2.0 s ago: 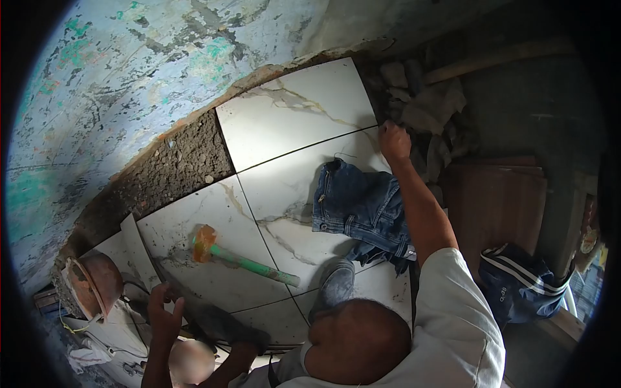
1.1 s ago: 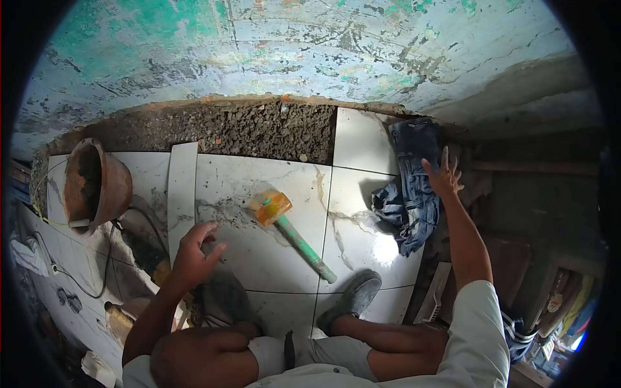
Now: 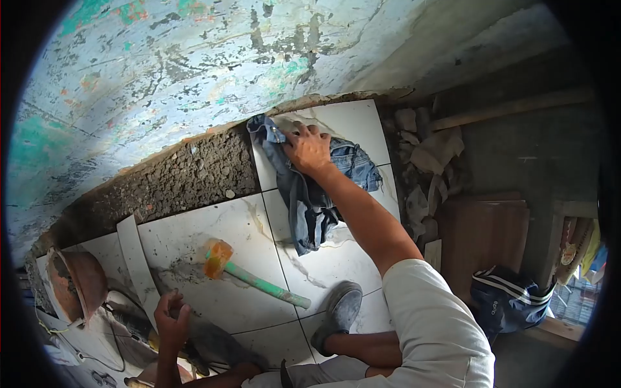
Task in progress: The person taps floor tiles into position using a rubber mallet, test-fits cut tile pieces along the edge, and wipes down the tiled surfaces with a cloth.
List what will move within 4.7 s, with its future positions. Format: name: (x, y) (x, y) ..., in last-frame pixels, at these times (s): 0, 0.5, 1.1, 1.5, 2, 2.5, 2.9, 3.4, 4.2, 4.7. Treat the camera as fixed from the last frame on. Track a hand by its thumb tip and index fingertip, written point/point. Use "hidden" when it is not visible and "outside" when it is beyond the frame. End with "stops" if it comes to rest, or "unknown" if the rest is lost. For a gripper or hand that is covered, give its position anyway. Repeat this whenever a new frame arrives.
blue denim cloth: (315, 179) (377, 162) (313, 180) (141, 251) (227, 285) (116, 288) (135, 222) (118, 311) (203, 284) (187, 291)
narrow white tile strip: (139, 267) (139, 267) (139, 267) (139, 267) (153, 283) (144, 319) (142, 324) (128, 297) (193, 288) (353, 283)
left hand: (186, 309)/(176, 293) (178, 320)/(166, 304) (173, 316)/(161, 302) (144, 309)/(139, 304) (139, 278)/(138, 279) (113, 291)/(103, 275) (139, 335)/(142, 329) (125, 314)/(131, 304) (184, 302)/(185, 310) (132, 312)/(134, 312)
right hand: (288, 146)/(282, 130) (404, 124)/(408, 128) (293, 179)/(316, 165) (131, 245)/(137, 227) (213, 273)/(221, 269) (136, 330)/(122, 309) (129, 226)/(131, 202) (132, 331)/(133, 301) (223, 304)/(226, 297) (364, 301)/(375, 287)

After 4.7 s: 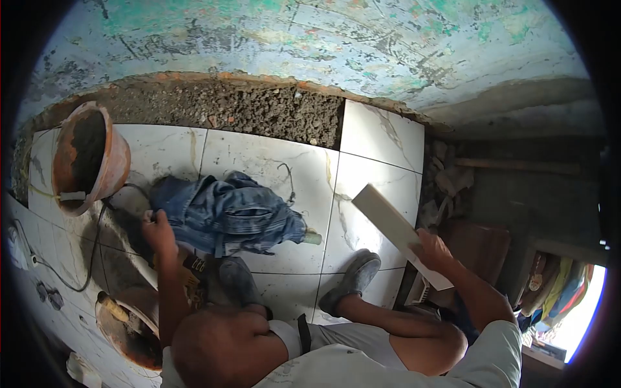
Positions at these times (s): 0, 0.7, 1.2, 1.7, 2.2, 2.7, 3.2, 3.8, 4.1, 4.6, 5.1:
blue denim cloth: (225, 213) (226, 199) stops
narrow white tile strip: (400, 235) (355, 197) (366, 192) (362, 159) (362, 158) (363, 159) (364, 159) (425, 174) stops
left hand: (159, 211)/(159, 212) (363, 250)/(365, 200) (265, 133)/(247, 114) (215, 142)/(199, 129) (214, 143)/(201, 130) (213, 143)/(202, 131) (212, 143)/(201, 131) (209, 146)/(200, 134) stops
right hand: (409, 247)/(415, 240) (362, 209)/(351, 203) (363, 192)/(372, 196) (357, 155)/(367, 159) (355, 154)/(368, 154) (354, 154)/(369, 154) (358, 155)/(371, 156) (421, 169)/(433, 169) stops

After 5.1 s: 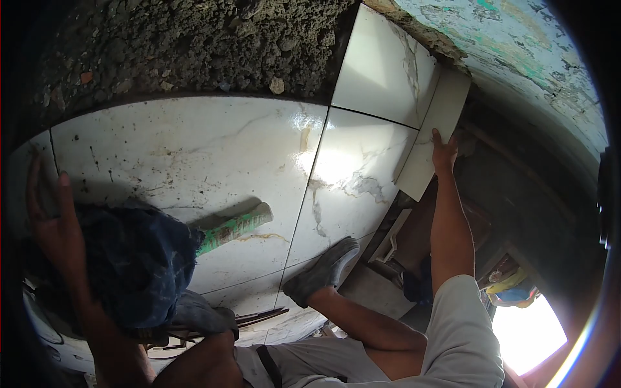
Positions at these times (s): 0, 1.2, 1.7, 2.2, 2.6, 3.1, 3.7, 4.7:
blue denim cloth: (131, 264) (131, 264) (93, 252) hidden hidden hidden hidden hidden
narrow white tile strip: (434, 133) (411, 172) (389, 213) (396, 196) (411, 201) (412, 237) (401, 219) (417, 252)
yellow and black corded drill: outside outside outside outside outside outside (108, 373) hidden
left hand: (56, 175)/(39, 154) (82, 227)/(45, 188) (111, 312)/(99, 281) unknown
right hand: (434, 129)/(444, 132) (411, 179)/(420, 175) (391, 229)/(392, 214) (406, 223)/(409, 205) (426, 228)/(435, 196) (423, 266)/(431, 237) (419, 249)/(426, 212) (430, 278)/(437, 247)

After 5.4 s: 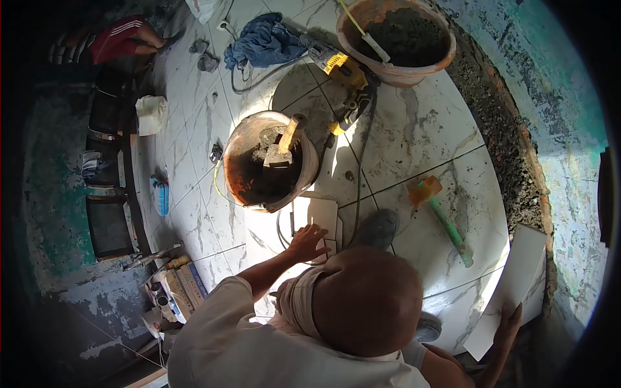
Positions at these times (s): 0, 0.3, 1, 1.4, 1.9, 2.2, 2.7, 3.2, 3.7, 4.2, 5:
narrow white tile strip: (510, 289) (513, 290) (514, 290) (509, 309) (506, 316) (506, 305) (500, 207) (389, 136) (371, 134) (364, 131) (365, 131)
yellow and black corded drill: (344, 72) (344, 72) (344, 72) (344, 72) (323, 47) (289, 31) (284, 28) (271, 49) stops
cut white marbled tile piece: (312, 247) (312, 247) (312, 247) (312, 247) (312, 247) (312, 247) (312, 247) (312, 247) (312, 247) (289, 279) (250, 257)
left hand: (323, 244)/(320, 229) (281, 233)/(276, 234) (389, 173)/(381, 174) (372, 107)/(348, 84) (351, 72)/(332, 60) (302, 43)/(289, 43) (287, 30)/(280, 26) (244, 254)/(235, 250) (338, 291)/(301, 278) (323, 280)/(291, 263) (275, 257)/(250, 238)
right hand: (506, 306)/(516, 298) (510, 305)/(520, 298) (509, 304)/(519, 297) (503, 323)/(509, 316) (502, 328)/(507, 322) (505, 314)/(508, 311) (505, 225)/(512, 229) (403, 128)/(403, 118) (369, 116)/(370, 107) (361, 111)/(363, 100) (369, 111)/(366, 101)

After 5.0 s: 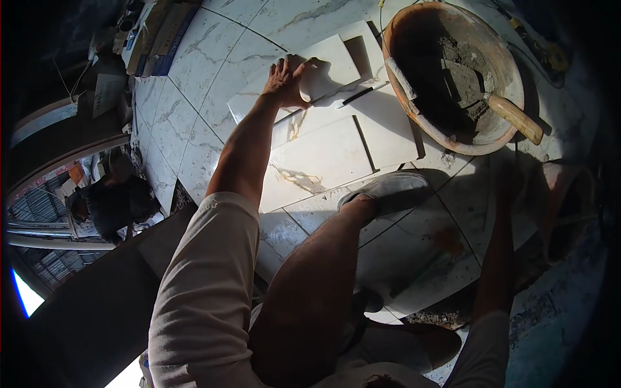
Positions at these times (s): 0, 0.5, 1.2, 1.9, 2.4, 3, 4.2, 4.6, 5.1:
green-handled rubber mallet: (435, 254) (435, 254) (434, 256) (457, 194) stops
cut white marbled tile piece: (293, 82) (311, 81) (314, 91) (314, 91) (314, 91) (314, 91) hidden hidden hidden
wide white gold-veined tile: (310, 162) (310, 162) (310, 162) (312, 159) (307, 163) (276, 169) (437, 336) (446, 307) (447, 302)
left hand: (304, 104)/(309, 60) (311, 108)/(315, 65) (308, 161)/(309, 126) (286, 153)/(266, 147) (246, 169)/(253, 181) (248, 145)/(272, 143) (481, 342)/(479, 329) (485, 297)/(484, 292) (482, 289)/(486, 281)
right hand: (504, 164)/(512, 159) (507, 156)/(516, 155) (423, 259)/(433, 259) (397, 191)/(411, 185) (354, 171)/(372, 168) (456, 300)/(483, 280) (390, 348)/(389, 336) (405, 326)/(405, 323) (411, 327)/(410, 326)

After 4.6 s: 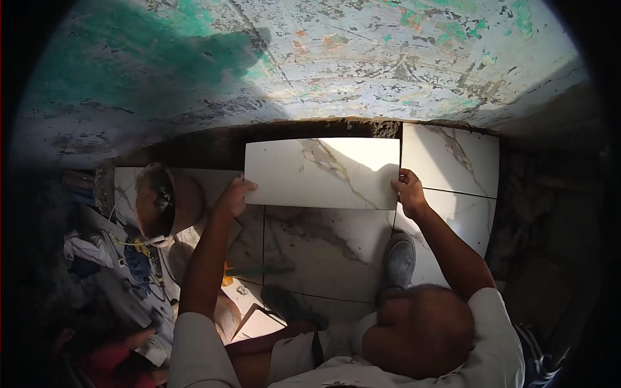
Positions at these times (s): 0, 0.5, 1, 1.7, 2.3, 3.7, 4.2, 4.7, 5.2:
wide white gold-veined tile: (322, 173) (331, 151) stops
left hand: (254, 183)/(260, 175) (276, 150)/(273, 148) (281, 147)/(276, 149) (281, 146)/(277, 148) (278, 147)/(274, 146) (278, 147)/(272, 147) (277, 146)/(272, 146) (275, 148)/(270, 148) (272, 148)/(266, 148)
right hand: (391, 180)/(394, 171) (392, 157)/(397, 151) (394, 158)/(400, 150) stops

